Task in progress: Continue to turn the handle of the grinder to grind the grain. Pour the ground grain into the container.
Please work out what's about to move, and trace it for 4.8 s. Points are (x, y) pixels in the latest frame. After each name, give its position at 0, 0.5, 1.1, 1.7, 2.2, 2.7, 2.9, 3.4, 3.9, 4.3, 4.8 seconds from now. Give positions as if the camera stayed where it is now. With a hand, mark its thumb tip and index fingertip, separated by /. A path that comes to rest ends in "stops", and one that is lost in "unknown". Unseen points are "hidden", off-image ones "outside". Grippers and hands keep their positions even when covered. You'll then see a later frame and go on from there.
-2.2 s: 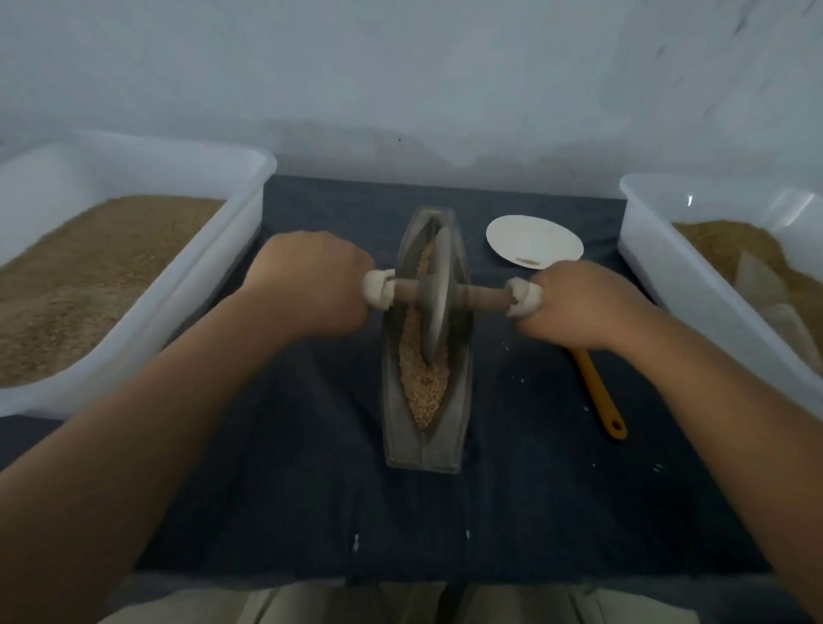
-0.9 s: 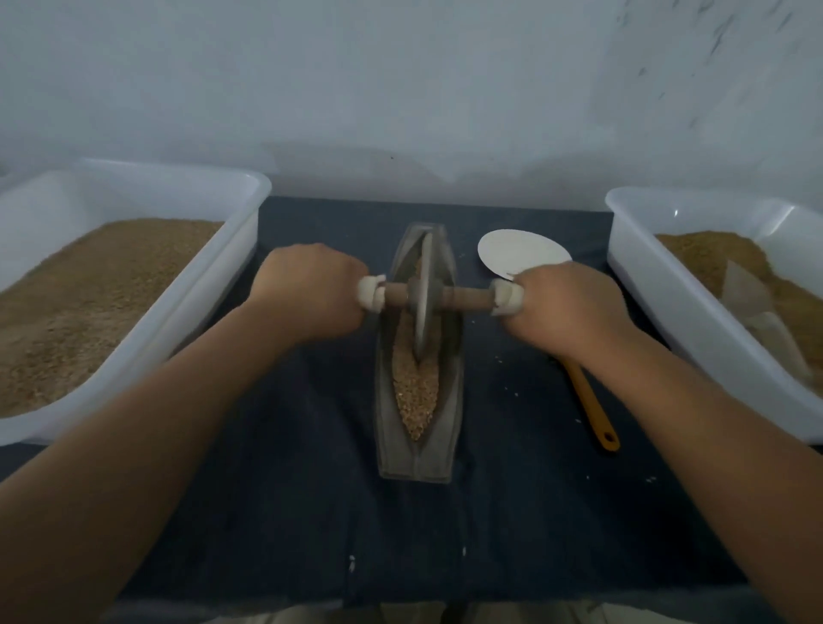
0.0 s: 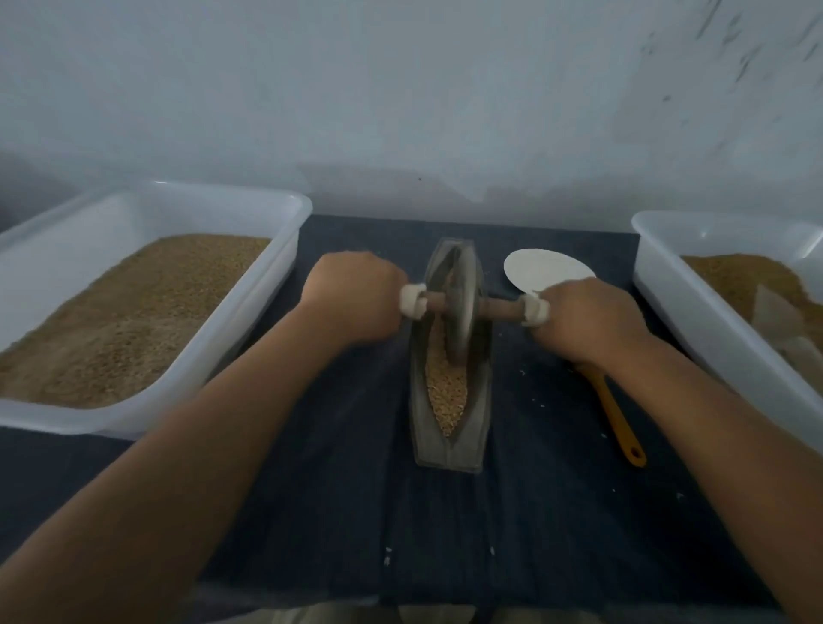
grinding wheel with wooden handles: (463, 305) (459, 275) (467, 281) (456, 282) (458, 280) (458, 327) (468, 287) (451, 306) (339, 278) (325, 290) (325, 292)
left hand: (391, 302)/(379, 304) (416, 280)/(389, 280) (407, 283)/(389, 279) (404, 290)/(382, 294) (400, 288)/(382, 289) (386, 333)/(370, 331) (400, 289)/(387, 287) (397, 313)/(379, 325) (344, 329)/(318, 348) (325, 320)/(313, 369) (334, 337)/(294, 348)
right hand: (527, 309)/(554, 327) (530, 283)/(534, 291) (530, 290)/(544, 304) (529, 283)/(545, 293) (529, 281)/(542, 293) (525, 328)/(558, 348) (527, 299)/(543, 311) (500, 297)/(497, 277) (562, 345)/(564, 335) (551, 370)/(571, 395) (486, 336)/(479, 373)

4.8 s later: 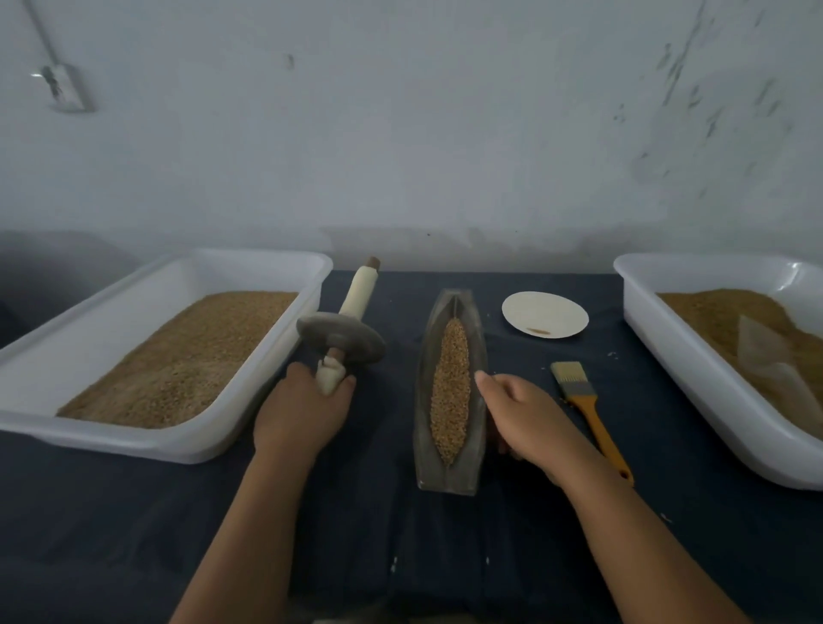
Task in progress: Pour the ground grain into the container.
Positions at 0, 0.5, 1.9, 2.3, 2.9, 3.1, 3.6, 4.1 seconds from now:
boat-shaped metal grinding trough: (451, 390) (457, 392) (104, 268) outside (69, 276) (66, 277) (30, 229) (17, 201)
orange-handled brush: (589, 414) (589, 414) (451, 343) (99, 212) (28, 237) (1, 167) (31, 255) (17, 250)
left hand: (349, 374)/(316, 384) (414, 342)/(429, 366) (70, 244)/(94, 229) outside/(5, 264) (35, 228)/(90, 249) (20, 226)/(82, 247) outside/(26, 212) outside/(18, 189)
right hand: (477, 368)/(476, 402) (481, 391)/(478, 414) (445, 349)/(446, 353) (203, 215)/(182, 210) (84, 240)/(73, 237) (79, 178)/(65, 171) (96, 256)/(86, 263) (95, 258)/(79, 264)

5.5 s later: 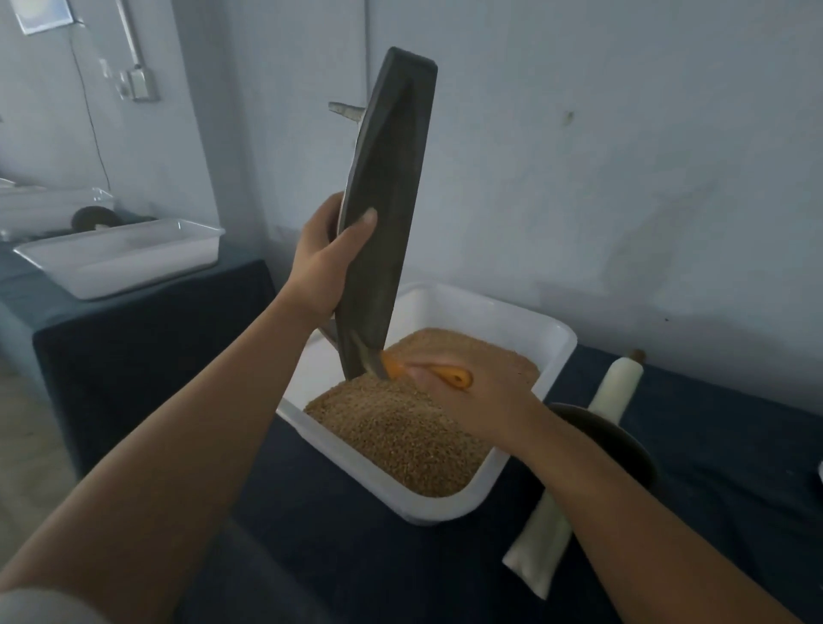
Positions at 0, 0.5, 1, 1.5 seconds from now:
boat-shaped metal grinding trough: (382, 216) (386, 206) (379, 212) (420, 167)
orange-handled brush: (409, 368) (419, 352) (420, 376) (651, 282)
left hand: (378, 212)/(374, 205) (380, 210)/(372, 202) (378, 213)/(366, 204) (404, 90)/(438, 124)
right hand: (411, 365)/(396, 358) (428, 348)/(412, 336) (420, 366)/(408, 361) (763, 304)/(673, 274)

